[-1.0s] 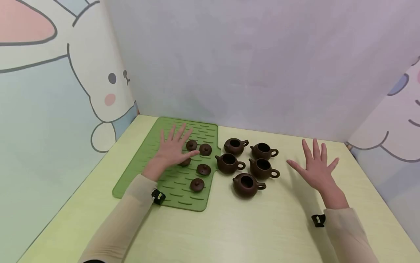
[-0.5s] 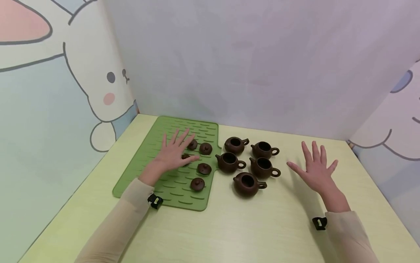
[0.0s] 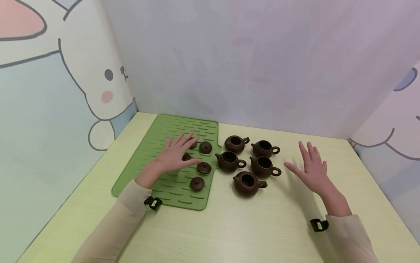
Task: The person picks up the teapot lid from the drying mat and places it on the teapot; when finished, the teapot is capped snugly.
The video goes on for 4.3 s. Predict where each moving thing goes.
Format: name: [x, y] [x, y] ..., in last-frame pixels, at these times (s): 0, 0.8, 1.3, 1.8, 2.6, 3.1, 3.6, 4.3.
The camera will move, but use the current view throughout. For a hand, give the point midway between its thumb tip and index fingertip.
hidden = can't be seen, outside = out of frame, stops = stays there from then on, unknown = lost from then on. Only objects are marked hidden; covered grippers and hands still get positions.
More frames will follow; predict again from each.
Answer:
brown clay teapot lid: [197, 183] [197, 183] [197, 183] [197, 183] [198, 184] [198, 184] [200, 182] [209, 180]
left hand: [199, 149] [200, 163] [200, 171] [199, 179] [198, 183] [198, 184] [201, 182] [210, 179]
right hand: [297, 153] [288, 161] [283, 168] [279, 176] [266, 186] [262, 186] stops

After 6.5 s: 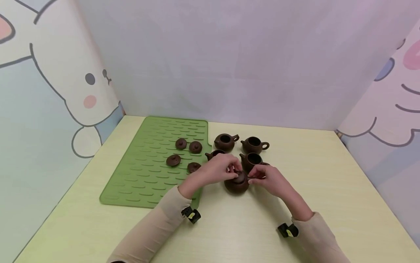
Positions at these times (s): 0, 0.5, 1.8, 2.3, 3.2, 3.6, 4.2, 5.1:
left hand: [240, 175] [240, 176] [226, 168] [212, 164] [199, 165] stops
right hand: [251, 182] [251, 182] [252, 180] [257, 179] [263, 172] [266, 166] [268, 164] [264, 165]

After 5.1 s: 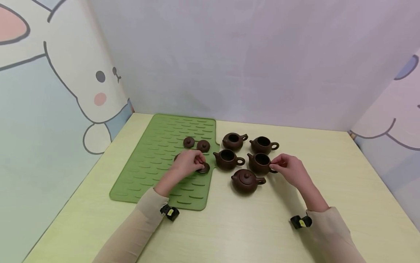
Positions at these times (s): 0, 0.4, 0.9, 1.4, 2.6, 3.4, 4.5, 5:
brown clay teapot lid: [203, 168] [204, 168] [205, 168] [209, 162] [243, 151] [259, 156] [262, 161] [262, 160]
left hand: [204, 166] [204, 166] [205, 166] [209, 161] [242, 150] [260, 154] [264, 158] [259, 154]

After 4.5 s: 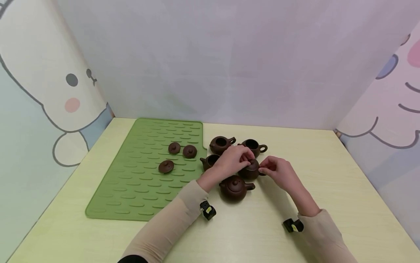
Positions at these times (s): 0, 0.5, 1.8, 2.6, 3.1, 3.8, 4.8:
brown clay teapot lid: [166, 167] [166, 167] [166, 167] [166, 167] [166, 167] [167, 167] [180, 158]
left hand: [253, 162] [247, 158] [204, 149] [181, 153] [172, 158] [166, 164] [179, 156]
right hand: [261, 171] [264, 162] [241, 160] [230, 164] stops

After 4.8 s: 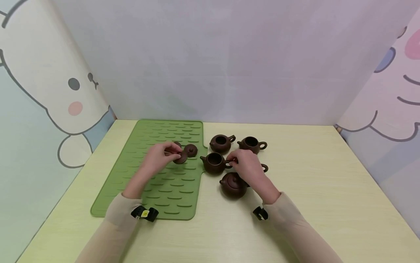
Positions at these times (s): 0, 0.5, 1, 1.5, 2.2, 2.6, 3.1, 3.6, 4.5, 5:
brown clay teapot lid: [180, 157] [195, 154] [207, 155] [215, 157] stops
left hand: [179, 155] [195, 152] [208, 152] [217, 154] [216, 154] [209, 149] [199, 146] [193, 148] [192, 151] [192, 146]
right hand: [229, 163] [229, 163] [229, 163] [229, 164] [229, 164] [232, 161] [239, 153] [251, 145] [263, 143] [262, 144]

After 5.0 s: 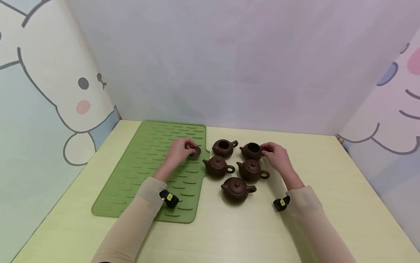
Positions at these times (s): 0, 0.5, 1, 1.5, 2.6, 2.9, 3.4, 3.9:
brown clay teapot lid: [194, 151] [206, 143] [224, 141] [241, 142] [254, 149] stops
left hand: [195, 149] [206, 140] [226, 138] [244, 139] [256, 148] [256, 148] [256, 149] [252, 144]

